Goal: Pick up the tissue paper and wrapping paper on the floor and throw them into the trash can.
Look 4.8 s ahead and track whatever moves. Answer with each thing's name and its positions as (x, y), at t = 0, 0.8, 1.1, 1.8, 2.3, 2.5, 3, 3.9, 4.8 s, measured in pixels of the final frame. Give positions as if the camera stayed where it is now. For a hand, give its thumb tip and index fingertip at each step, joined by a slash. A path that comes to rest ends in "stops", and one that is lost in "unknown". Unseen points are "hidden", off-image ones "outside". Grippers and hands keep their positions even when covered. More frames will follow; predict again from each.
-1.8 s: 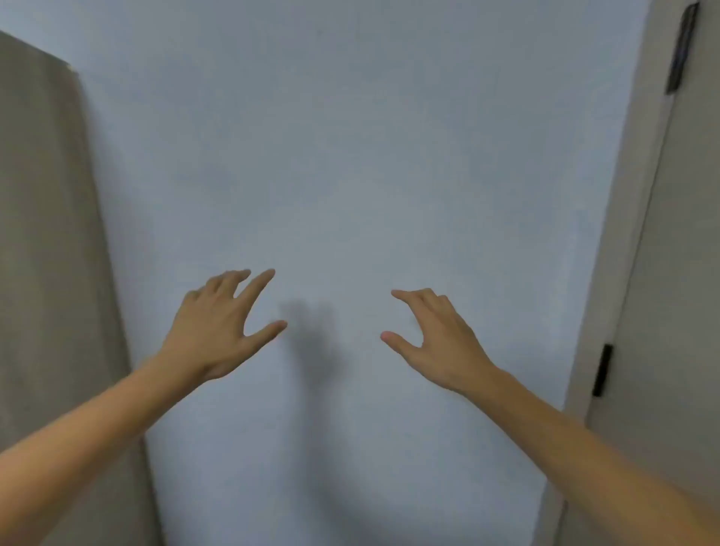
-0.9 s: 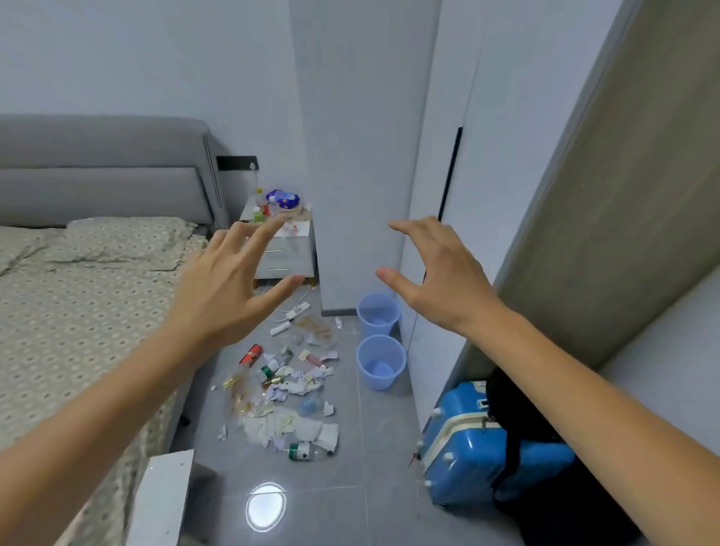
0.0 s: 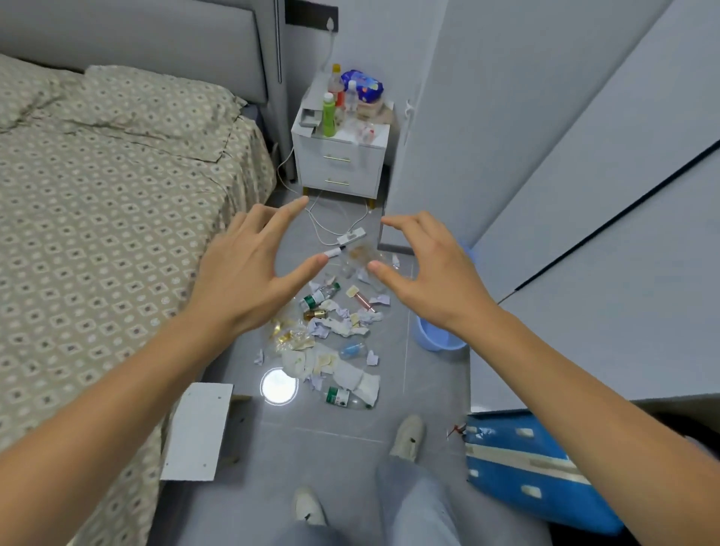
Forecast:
crumpled white paper ball: (372, 358) (372, 358) (372, 358) (372, 367) (385, 342) (426, 324) (425, 333) hidden hidden
pale lilac paper scrap: (316, 382) (316, 382) (316, 382) (317, 385) (342, 350) (397, 321) hidden hidden hidden
small stained tissue scrap: hidden hidden hidden hidden hidden hidden hidden (301, 363) (328, 333)
white tissue strip: hidden (337, 328) (337, 328) (337, 328) (337, 328) hidden hidden (332, 328) (355, 316)
left hand: (322, 252)/(301, 195) (342, 329)/(336, 315) (342, 338)/(337, 325) (316, 388)/(319, 375) (343, 354)/(342, 350) (398, 322)/(395, 321) (406, 321)/(408, 313) (309, 369)/(299, 359) (325, 335)/(328, 333)
right hand: (373, 260)/(385, 218) (358, 332)/(357, 320) (357, 340)/(357, 328) (369, 373)/(371, 364) (383, 349)/(385, 340) (419, 331)/(425, 323) (435, 325)/(440, 319) (335, 339)/(330, 322) (350, 322)/(353, 313)

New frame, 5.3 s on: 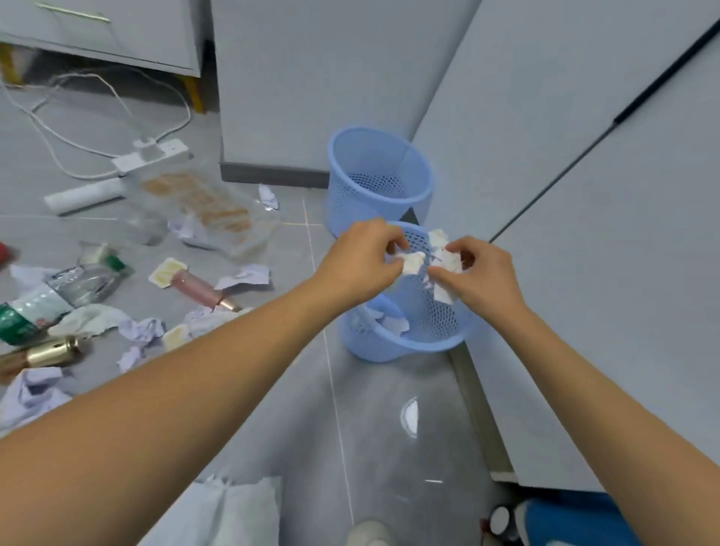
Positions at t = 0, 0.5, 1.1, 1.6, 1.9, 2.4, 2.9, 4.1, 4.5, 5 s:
tissue with green stain: outside outside outside outside (20, 395) (407, 268) hidden hidden hidden hidden
crumpled white paper: (212, 320) (212, 320) (212, 320) (186, 330) (192, 300) (457, 258) (369, 304) hidden hidden hidden
large crumpled lilac paper: (31, 394) (31, 394) (31, 394) (31, 394) (31, 394) (31, 394) (31, 394) (66, 395) (311, 263) hidden
crumpled tissue with yellow wrapper: (177, 371) (177, 371) (177, 371) (177, 371) (177, 371) (177, 371) (177, 371) (170, 354) (358, 265) hidden
left hand: (396, 259)/(404, 247) (107, 368)/(116, 364) outside outside (27, 410)/(19, 405) (394, 273)/(387, 252) (136, 347)/(132, 340) (56, 407)/(54, 413) (302, 283)/(295, 283) (231, 330)/(226, 324)
right hand: (430, 273)/(446, 254) (254, 327)/(248, 312) (182, 354)/(180, 332) (189, 338)/(181, 333) (194, 308)/(187, 305) (437, 260)/(440, 252) (251, 295)/(245, 283) (194, 351)/(183, 344) (376, 275)/(376, 265) (362, 317)/(357, 307)

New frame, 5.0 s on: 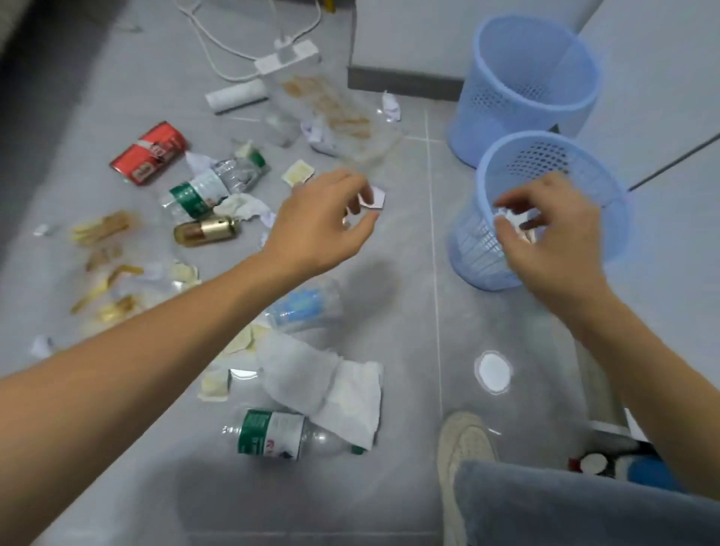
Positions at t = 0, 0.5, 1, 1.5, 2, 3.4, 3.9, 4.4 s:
small yellowish square wrapper: (215, 383) (215, 383) (213, 379) (471, 190) hidden hidden hidden hidden
white tissue sheet: (298, 373) (298, 373) (290, 354) (589, 140) (534, 207) hidden hidden hidden
small yellowish square wrapper: (142, 351) (142, 351) (142, 351) hidden hidden (165, 357) (160, 298) (551, 154)
yellow-stained tissue sheet: (245, 341) (245, 341) (245, 341) hidden hidden (219, 344) (207, 313) (571, 175)
left hand: (374, 212)/(368, 208) (199, 405)/(193, 379) (218, 379)/(211, 376) (482, 189)/(476, 181) (409, 192)/(399, 181) (154, 369)/(153, 362) (156, 305)/(149, 298) (557, 159)/(554, 151)
right hand: (503, 220)/(500, 208) (293, 416)/(263, 389) (297, 377)/(297, 370) (557, 167)/(584, 161) (547, 197)/(551, 183) (246, 353)/(219, 345) (220, 315)/(209, 304) (588, 178)/(595, 164)

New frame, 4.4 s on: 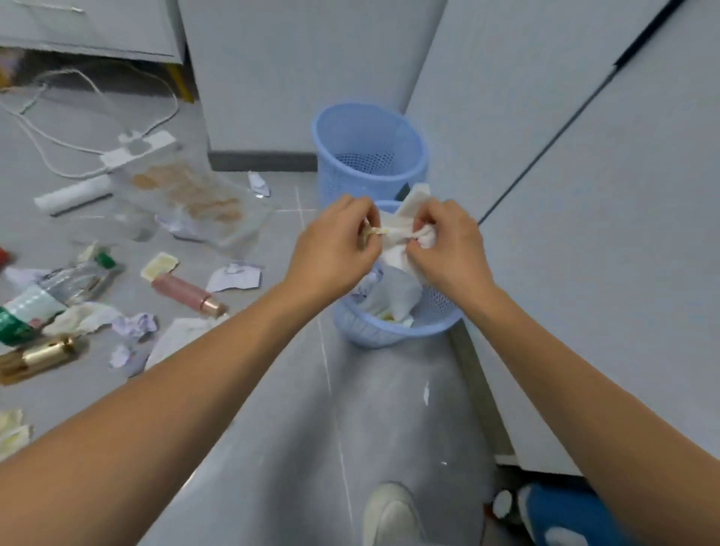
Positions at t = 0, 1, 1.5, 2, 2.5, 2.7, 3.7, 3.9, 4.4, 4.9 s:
yellow-stained tissue sheet: (405, 242) (363, 268) (363, 268) hidden hidden hidden hidden hidden hidden hidden
small crumpled lilac paper: (135, 325) (135, 325) (134, 328) (295, 207) hidden hidden hidden hidden hidden hidden
wrinkled white tissue: (180, 338) (180, 338) (185, 359) (348, 233) (406, 262) hidden hidden hidden hidden hidden
crumpled off-white tissue: (83, 317) (83, 317) (83, 317) (83, 317) (83, 317) (83, 317) (90, 312) (110, 317) (150, 284) hidden
creased white paper scrap: (235, 277) (235, 277) (235, 277) (235, 277) (235, 277) (235, 277) (235, 277) (236, 290) (232, 253) hidden
left hand: (377, 237)/(374, 230) (108, 370)/(97, 344) (137, 352)/(141, 335) (287, 244)/(295, 227) (395, 268)/(389, 233) (290, 263)/(285, 255) (107, 334)/(113, 319) (110, 335)/(121, 324) (155, 277)/(152, 275) (358, 242)/(359, 216)
right hand: (415, 245)/(416, 233) (192, 355)/(159, 336) (210, 344)/(194, 347) (363, 234)/(354, 228) (437, 253)/(433, 235) (326, 225)/(317, 217) (246, 291)/(237, 277) (254, 297)/(250, 291) (250, 272)/(249, 265) (427, 267)/(430, 251)

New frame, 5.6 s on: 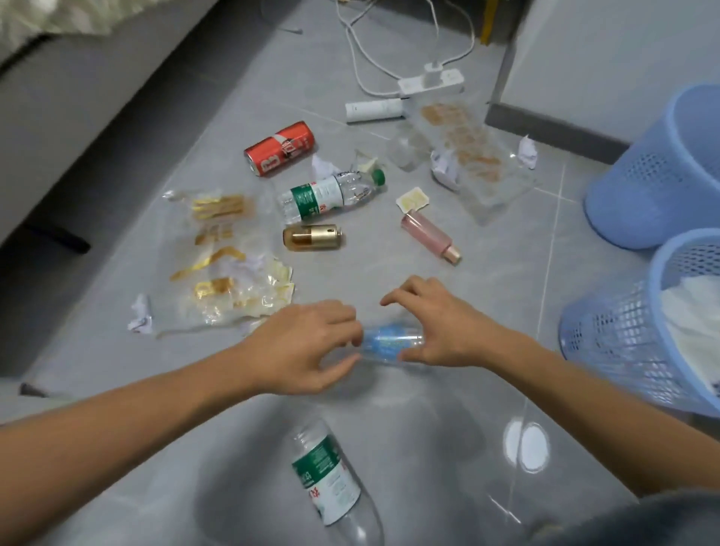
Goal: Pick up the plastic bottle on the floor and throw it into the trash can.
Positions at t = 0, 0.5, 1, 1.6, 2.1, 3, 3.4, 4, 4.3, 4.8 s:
green-label water bottle: (333, 490) (339, 505) (440, 349) outside outside (682, 150) stops
green-label water bottle: (330, 195) (330, 195) (330, 195) (330, 195) (330, 195) (330, 195) (330, 195) (321, 194) (328, 193) (541, 35)
clear plastic cup with blue print: (390, 342) (386, 344) (484, 263) outside outside hidden hidden hidden hidden hidden
small gold bottle: (313, 236) (313, 236) (313, 236) (313, 236) (313, 236) (313, 236) (313, 236) (329, 247) (366, 244) (660, 136)
left hand: (358, 355)/(351, 345) (315, 524)/(354, 501) (440, 389)/(446, 322) outside outside (384, 107)/(379, 87) (186, 213)/(187, 202) (359, 193)/(356, 168) (355, 191)/(358, 168) (587, 35)/outside
right hand: (398, 356)/(384, 305) (408, 376)/(393, 319) (494, 295)/(507, 223) outside outside (489, 140)/(494, 114) (298, 229)/(298, 208) (340, 252)/(338, 232) (369, 246)/(376, 231) (671, 136)/(699, 110)

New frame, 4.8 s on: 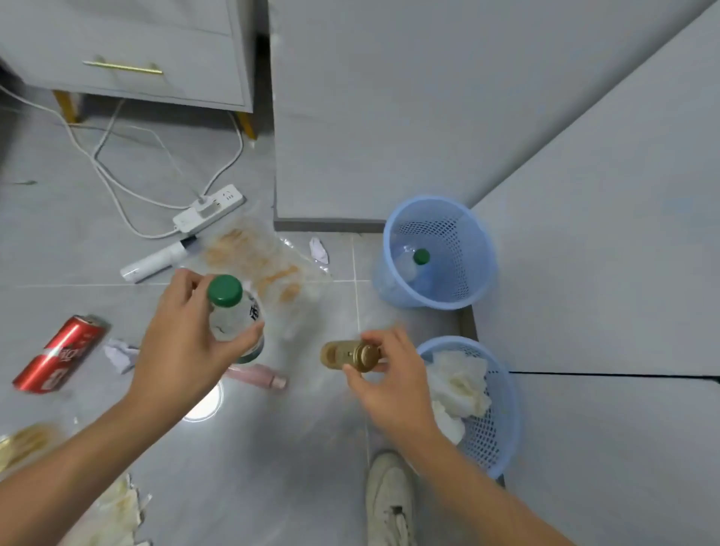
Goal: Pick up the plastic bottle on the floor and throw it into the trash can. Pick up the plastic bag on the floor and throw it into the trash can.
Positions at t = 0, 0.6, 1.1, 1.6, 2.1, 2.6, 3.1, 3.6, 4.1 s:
green-label water bottle: (234, 317) (464, 259) (424, 285) stops
small gold bottle: (349, 355) (477, 257) (447, 272) hidden hidden hidden hidden hidden hidden
clear plastic bag with gold print: (39, 462) (39, 462) (39, 462) (39, 462) (39, 462) (39, 462) (22, 506) outside outside
left hand: (262, 329)/(236, 292) (482, 275)/(473, 244) (431, 291)/(425, 278) (374, 308)/(369, 289) (83, 519)/(80, 504) outside outside outside outside
right hand: (348, 370)/(361, 342) (474, 265)/(480, 252) (456, 275)/(454, 265) (434, 282)/(435, 278) (192, 443)/(187, 425) (53, 492)/(78, 453) (75, 481)/(52, 450) (40, 477)/(56, 461) outside

